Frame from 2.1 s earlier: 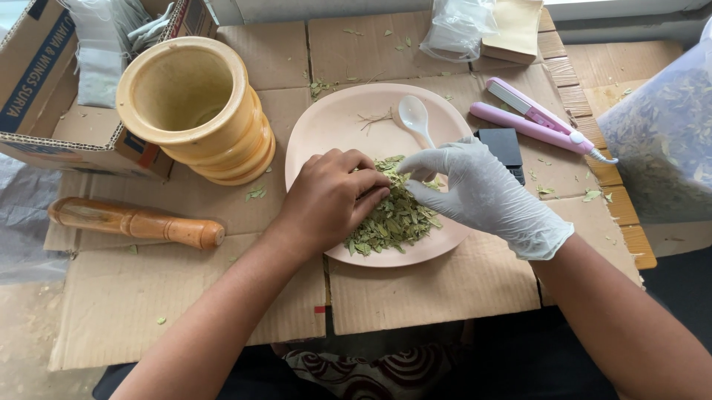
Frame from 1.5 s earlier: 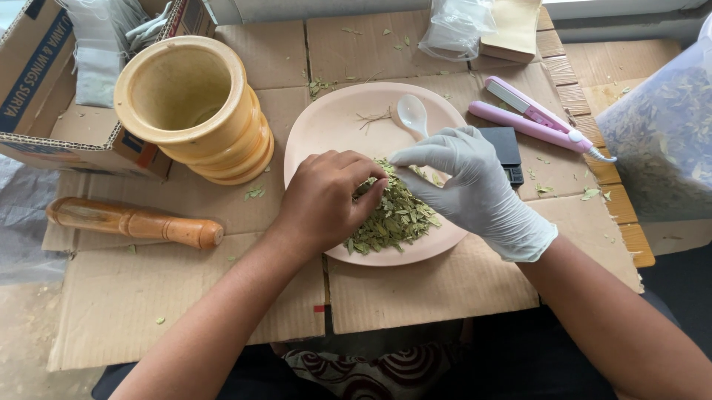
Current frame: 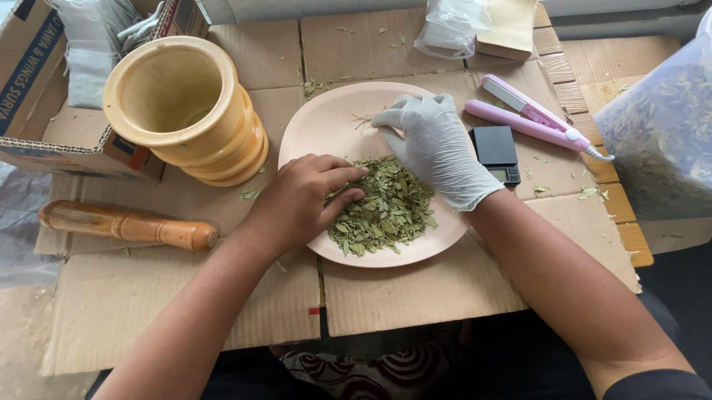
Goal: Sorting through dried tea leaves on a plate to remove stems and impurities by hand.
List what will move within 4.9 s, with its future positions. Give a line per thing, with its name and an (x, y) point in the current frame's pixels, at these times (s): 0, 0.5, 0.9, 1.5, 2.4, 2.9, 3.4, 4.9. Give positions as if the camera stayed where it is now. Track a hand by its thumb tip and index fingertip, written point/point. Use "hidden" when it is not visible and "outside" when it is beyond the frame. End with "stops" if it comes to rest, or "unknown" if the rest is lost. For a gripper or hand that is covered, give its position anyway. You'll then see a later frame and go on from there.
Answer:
pile of dried green tea leaves: (383, 207) (383, 207) (383, 207) (383, 207) (383, 207) (383, 207) (383, 207) (367, 212)
left hand: (362, 192)/(365, 173) (364, 206)/(368, 174) (361, 219)/(368, 178) (360, 211)/(368, 182) (369, 188)/(371, 179) (363, 180)/(366, 173) (360, 168)/(358, 164) (352, 208)/(349, 187)
right hand: (384, 129)/(371, 127) (399, 156)/(374, 142) (430, 189)/(430, 177) (422, 188)/(437, 183) (385, 191)/(386, 187) (381, 177)/(375, 173) (385, 166)/(378, 162) (367, 198)/(361, 183)

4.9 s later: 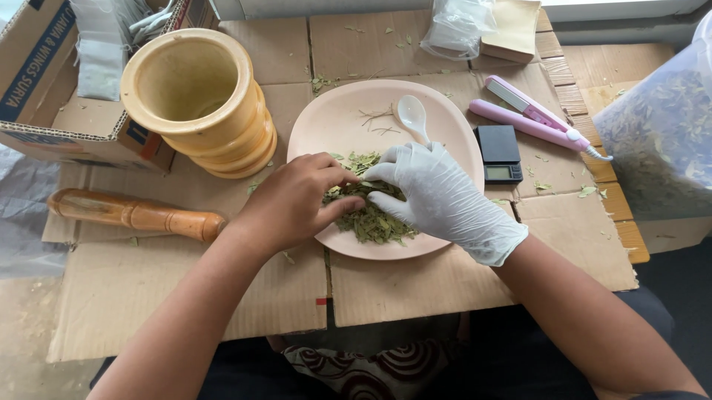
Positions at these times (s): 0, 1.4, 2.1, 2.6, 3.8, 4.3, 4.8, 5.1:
thin tea stem: hidden (365, 175) (386, 128) hidden (388, 129) stops
left hand: (359, 201)/(356, 182) (357, 179)/(359, 173) (339, 183)/(349, 164) (322, 216)/(344, 163) (331, 200)/(352, 150) (337, 174)/(341, 134) (353, 180)/(350, 143) (354, 175)/(347, 142)
right hand: (373, 193)/(367, 178) (375, 186)/(365, 169) (391, 133)/(391, 131) (375, 154)/(377, 158) (382, 193)/(391, 191) (396, 192)/(389, 183) (376, 182)/(370, 174) (375, 174)/(367, 167)

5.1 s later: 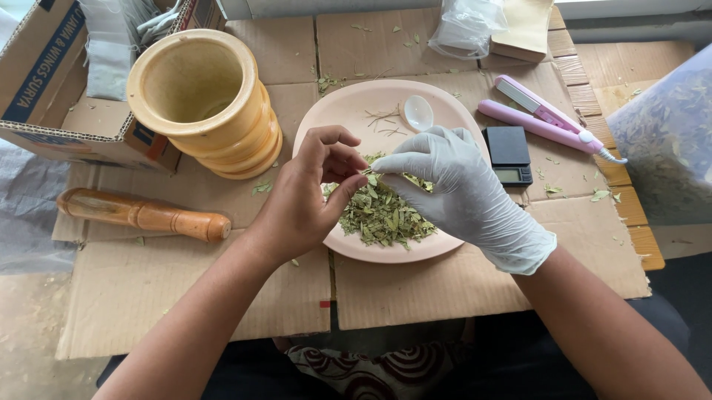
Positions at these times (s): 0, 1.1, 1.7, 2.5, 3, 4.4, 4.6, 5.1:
small tea stem: (368, 171) (373, 168) (384, 171) (370, 158) (382, 123) (386, 128) hidden hidden
left hand: (359, 177)/(351, 144) (366, 176)/(344, 122) (364, 179)/(372, 159) (362, 166)/(360, 166) (352, 166)/(355, 153) (373, 233)/(371, 170) (375, 233)/(373, 172) (364, 207)/(368, 173)
right hand: (380, 176)/(372, 169) (382, 171)/(379, 167) (388, 179)/(381, 177) (387, 159)/(378, 154) (389, 122)/(388, 125) (401, 202)/(388, 174) (401, 236)/(384, 194) (403, 188)/(389, 177)

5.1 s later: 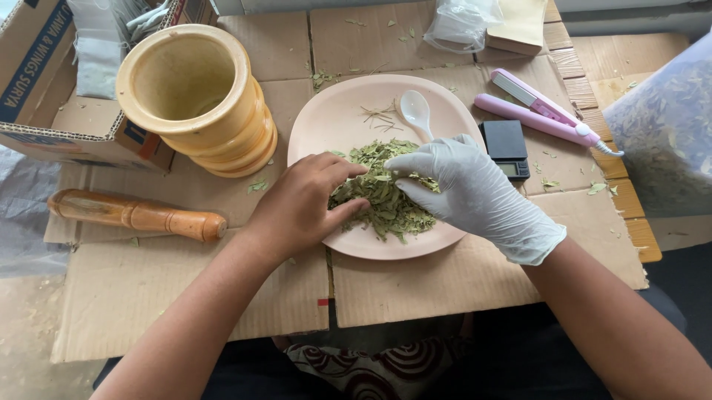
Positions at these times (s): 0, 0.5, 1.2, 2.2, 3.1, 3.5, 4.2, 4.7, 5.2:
small leafy tea stem: hidden hidden (392, 177) (383, 179) (380, 171) (374, 162) (375, 167) (374, 167) (362, 157)
left hand: (361, 203)/(365, 169) (358, 203)/(364, 182) (367, 194)/(371, 173) (374, 183)/(380, 176) (378, 172)/(377, 166) (368, 165)/(369, 161) (373, 168)/(374, 164) (375, 168)/(371, 159) (362, 162)/(355, 152)
right hand: (400, 184)/(386, 173) (400, 195)/(391, 174) (404, 181)/(395, 174) (396, 183)/(387, 179) (390, 181)/(381, 172) (383, 180)/(376, 156) (381, 175)/(376, 168) (381, 184)/(374, 171) (368, 197)/(364, 190)

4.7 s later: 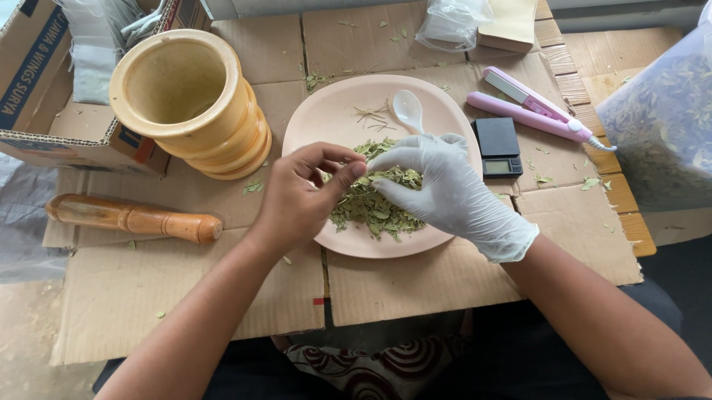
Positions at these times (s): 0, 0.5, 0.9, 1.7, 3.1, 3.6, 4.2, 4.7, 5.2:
small leafy tea stem: (366, 167) (354, 157) (358, 158) (359, 155) (378, 118) (377, 123) (373, 120) hidden hidden
left hand: (367, 167)/(363, 159) (354, 162)/(347, 152) (357, 163)/(354, 150) (371, 171)/(367, 160) (345, 170)/(343, 153) (349, 174)/(352, 161) (349, 175)/(353, 161) (360, 223)/(357, 172) (351, 201)/(358, 182)
right hand: (373, 184)/(366, 171) (361, 197)/(357, 190) (363, 167)/(361, 159) (374, 167)/(358, 149) (387, 121)/(383, 118) (394, 129)/(379, 128) (410, 141)/(382, 128) (393, 160)/(379, 148) (395, 205)/(382, 192)

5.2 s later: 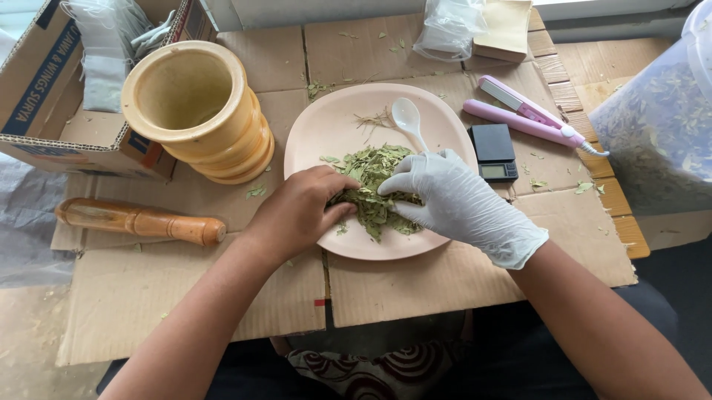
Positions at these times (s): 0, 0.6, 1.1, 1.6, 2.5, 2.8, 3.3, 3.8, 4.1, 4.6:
thin brown tea stem: hidden hidden hidden (369, 198) (368, 186) (365, 188) (374, 179) (363, 180) (362, 181) (349, 173)
left hand: (351, 204)/(358, 186) (352, 203)/(354, 184) (361, 223)/(359, 203) (360, 207)/(359, 202) (356, 194)/(363, 190) (358, 195)/(364, 191) (351, 185)/(357, 167) (348, 183)/(353, 156) (351, 188)/(350, 154) (356, 179)/(347, 158)
right hand: (394, 207)/(381, 195) (402, 182)/(389, 171) (381, 208)/(378, 198) (381, 200)/(378, 198) (378, 186)/(373, 184) (374, 188)/(369, 186) (384, 183)/(381, 180) (379, 183)/(375, 180) stops

